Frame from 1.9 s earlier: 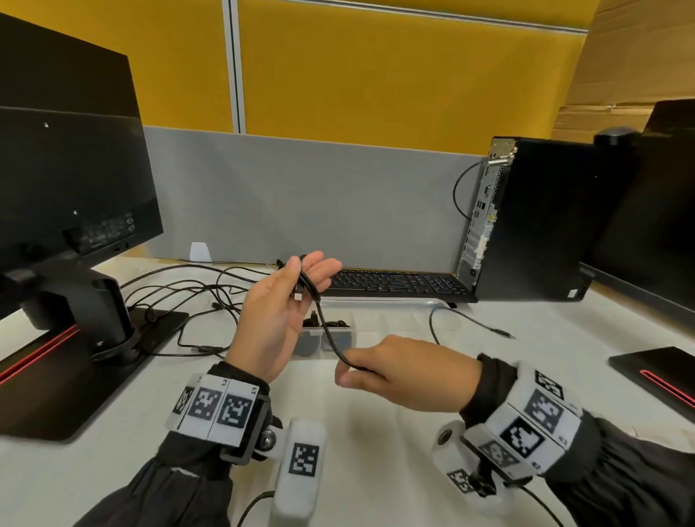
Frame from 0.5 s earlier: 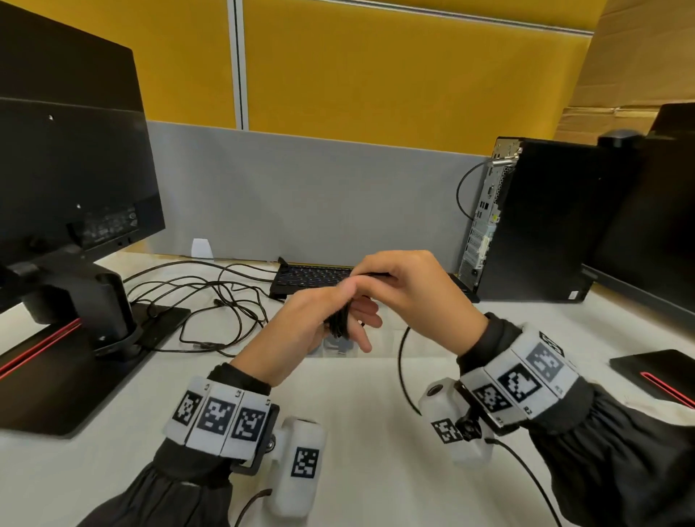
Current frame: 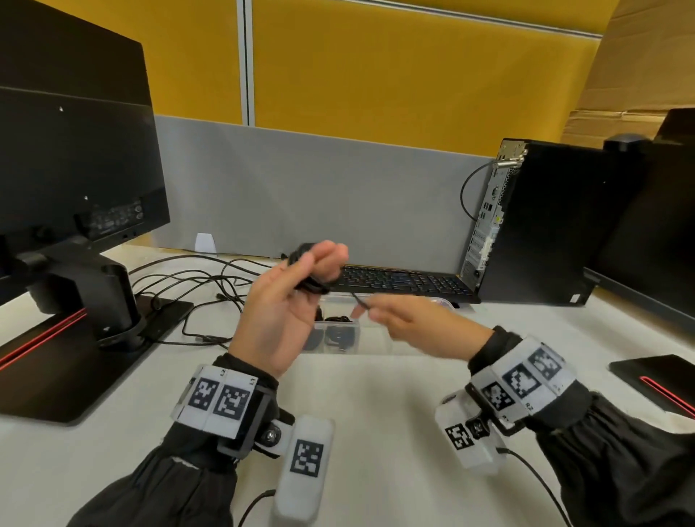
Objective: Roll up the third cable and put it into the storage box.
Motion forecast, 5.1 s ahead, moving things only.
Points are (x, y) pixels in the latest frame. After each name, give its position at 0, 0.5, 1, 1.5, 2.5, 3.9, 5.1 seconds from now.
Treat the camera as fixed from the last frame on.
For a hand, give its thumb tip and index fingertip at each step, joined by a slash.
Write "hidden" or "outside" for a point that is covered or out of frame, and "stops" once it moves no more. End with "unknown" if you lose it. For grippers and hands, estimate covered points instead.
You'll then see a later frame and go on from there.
black cable: (311, 276) (348, 312) (313, 279) (339, 324) (340, 300) (321, 293) (311, 274)
left hand: (310, 254)/(335, 247) (341, 264)/(378, 311) (311, 258)/(333, 261) (324, 266)/(353, 338) (328, 275)/(345, 289) (302, 265)/(325, 267) (334, 268)/(343, 251)
right hand: (366, 313)/(350, 321) (356, 271)/(351, 288) (352, 317)/(339, 326) (319, 328)/(322, 297) (345, 274)/(344, 307) (312, 310)/(319, 283) (330, 288)/(336, 290)

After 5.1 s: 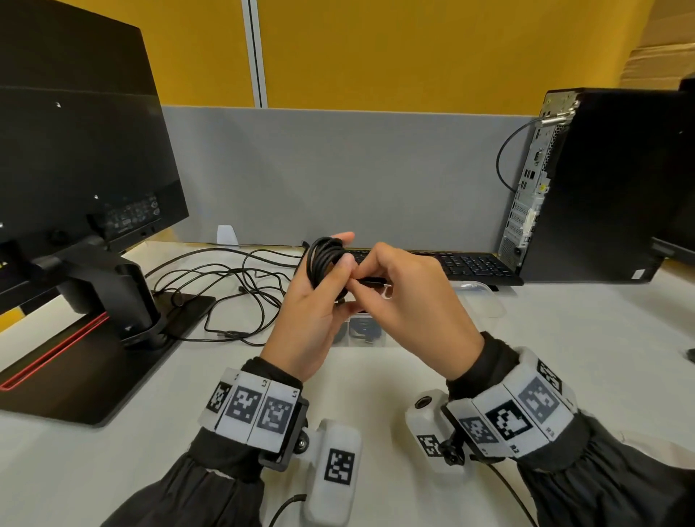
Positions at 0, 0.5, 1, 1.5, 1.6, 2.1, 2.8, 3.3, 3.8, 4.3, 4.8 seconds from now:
black cable: (326, 264) (283, 256) (330, 270) (344, 279) (348, 280) (342, 275) (332, 281) (338, 283) (333, 276) (344, 276) (342, 283)
left hand: (351, 257)/(360, 237) (308, 237)/(312, 244) (354, 256)/(364, 260) (368, 272)/(373, 265) (370, 273)/(377, 266) (368, 262)/(374, 269) (355, 256)/(366, 280) (349, 248)/(354, 260) (326, 247)/(345, 248) (328, 250)/(343, 249) (344, 262)/(340, 253)
right hand: (348, 279)/(354, 281) (349, 289)/(335, 288) (336, 303)/(334, 296) (350, 295)/(345, 291) (350, 289)/(349, 280) (344, 287)/(352, 272) (349, 293)/(368, 322) (362, 286)/(375, 299) (367, 260)/(355, 255) (371, 259)/(364, 264) (355, 279)/(354, 273)

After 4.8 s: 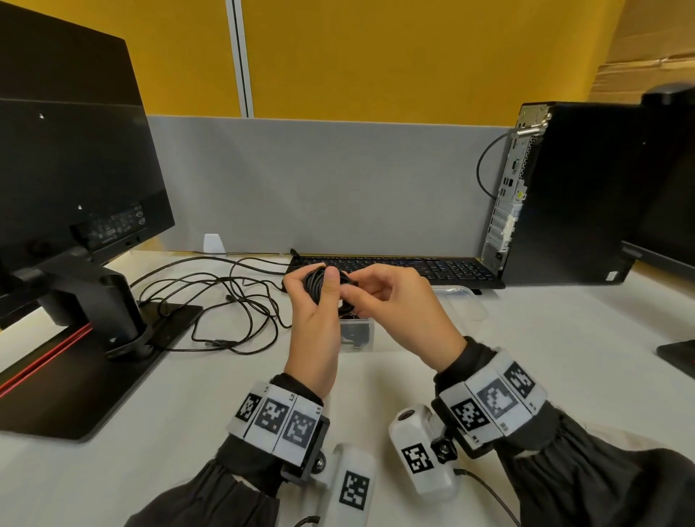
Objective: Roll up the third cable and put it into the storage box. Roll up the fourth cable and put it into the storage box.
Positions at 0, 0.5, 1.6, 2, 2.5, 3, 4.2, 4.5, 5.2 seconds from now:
black cable: (329, 290) (379, 270) (394, 316) (394, 325) stops
black cable: (225, 304) (225, 304) (225, 304) (225, 304) (225, 304) (225, 304) (225, 304) (249, 313) (283, 199)
left hand: (331, 269)/(327, 261) (401, 275)/(381, 267) (384, 313)/(388, 307) (391, 321)/(389, 315) (388, 328)/(385, 318) (384, 314)/(384, 316) (270, 316)/(280, 298) (266, 314)/(268, 309) (301, 221)/(300, 233)
right hand: (342, 286)/(340, 280) (389, 270)/(388, 267) (397, 304)/(389, 308) (401, 312)/(396, 316) (405, 308)/(392, 312) (400, 316)/(390, 314) (395, 328)/(391, 322) (394, 323)/(391, 313) (330, 195)/(331, 215)

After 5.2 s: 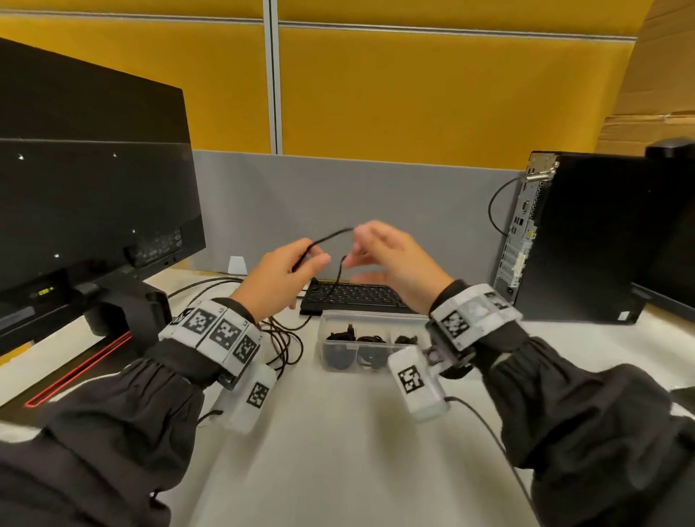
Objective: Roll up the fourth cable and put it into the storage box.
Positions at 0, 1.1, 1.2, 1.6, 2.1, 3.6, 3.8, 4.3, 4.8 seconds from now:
black cable: (324, 239) (453, 322) (428, 292) (487, 274) (436, 270) (466, 273) (469, 270) (445, 269) (429, 277)
left hand: (328, 252)/(326, 263) (403, 269)/(368, 292) (423, 259)/(390, 288) (383, 284)/(352, 307) (411, 261)/(399, 285) (463, 269)/(460, 302) (480, 241)/(506, 265) (451, 243)/(457, 286) (433, 250)/(433, 296)
right hand: (356, 231)/(356, 249) (480, 272)/(467, 251) (418, 302)/(398, 305) (577, 277)/(582, 280) (439, 264)/(440, 287) (466, 233)/(465, 259) (433, 252)/(425, 257) (462, 223)/(449, 232) (458, 236)/(451, 257)

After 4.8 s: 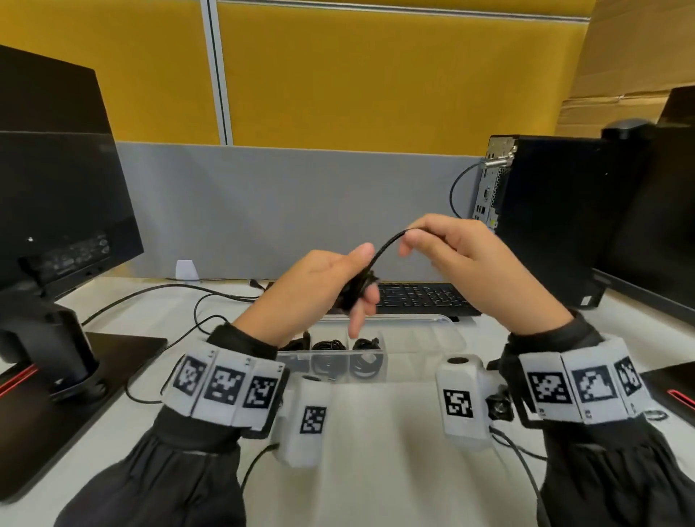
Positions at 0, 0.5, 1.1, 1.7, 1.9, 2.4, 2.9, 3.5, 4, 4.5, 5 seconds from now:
black cable: (357, 285) (348, 282) (350, 273) (351, 282) (371, 274) (364, 284) (322, 231) (323, 222) (359, 271) (365, 278) (367, 259)
left hand: (375, 248)/(377, 301) (360, 246)/(365, 291) (374, 243)/(372, 281) (374, 242)/(376, 284) (380, 250)/(389, 283) (387, 250)/(390, 298) (343, 208)/(353, 231) (322, 205)/(347, 200) (373, 231)/(378, 290) (388, 267)/(377, 290) (359, 215)/(353, 265)
right hand: (403, 230)/(397, 255) (380, 249)/(382, 270) (375, 255)/(386, 285) (381, 255)/(384, 276) (402, 228)/(397, 245) (386, 235)/(386, 251) (343, 294)/(350, 326) (357, 290)/(351, 314) (386, 234)/(381, 243) (375, 240)/(381, 274) (408, 225)/(393, 240)

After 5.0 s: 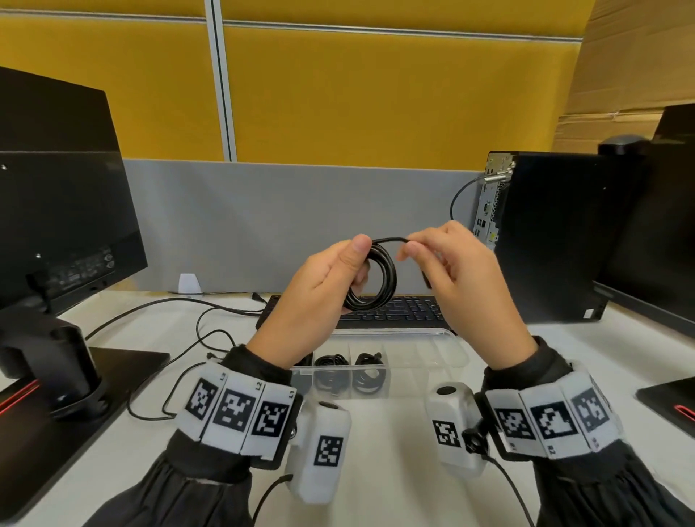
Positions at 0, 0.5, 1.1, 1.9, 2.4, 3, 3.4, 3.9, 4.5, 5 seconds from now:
black cable: (370, 276) (366, 276) (361, 278) (351, 277) (352, 271) (382, 279) (371, 282) (377, 291) (379, 301) (389, 312)
left hand: (363, 233)/(357, 282) (355, 236)/(379, 266) (358, 245)/(371, 279) (358, 256)/(341, 268) (357, 246)/(360, 257) (373, 246)/(379, 280) (367, 250)/(363, 284) (371, 256)/(369, 287) (398, 320)/(386, 296) (404, 324)/(395, 301)
right hand: (410, 242)/(396, 257) (380, 257)/(366, 251) (360, 271)/(364, 266) (368, 298)/(355, 294) (365, 266)/(358, 287) (404, 247)/(384, 249) (385, 249)/(376, 247) (378, 257)/(361, 271) (380, 270)/(374, 310) (381, 293)/(381, 294)

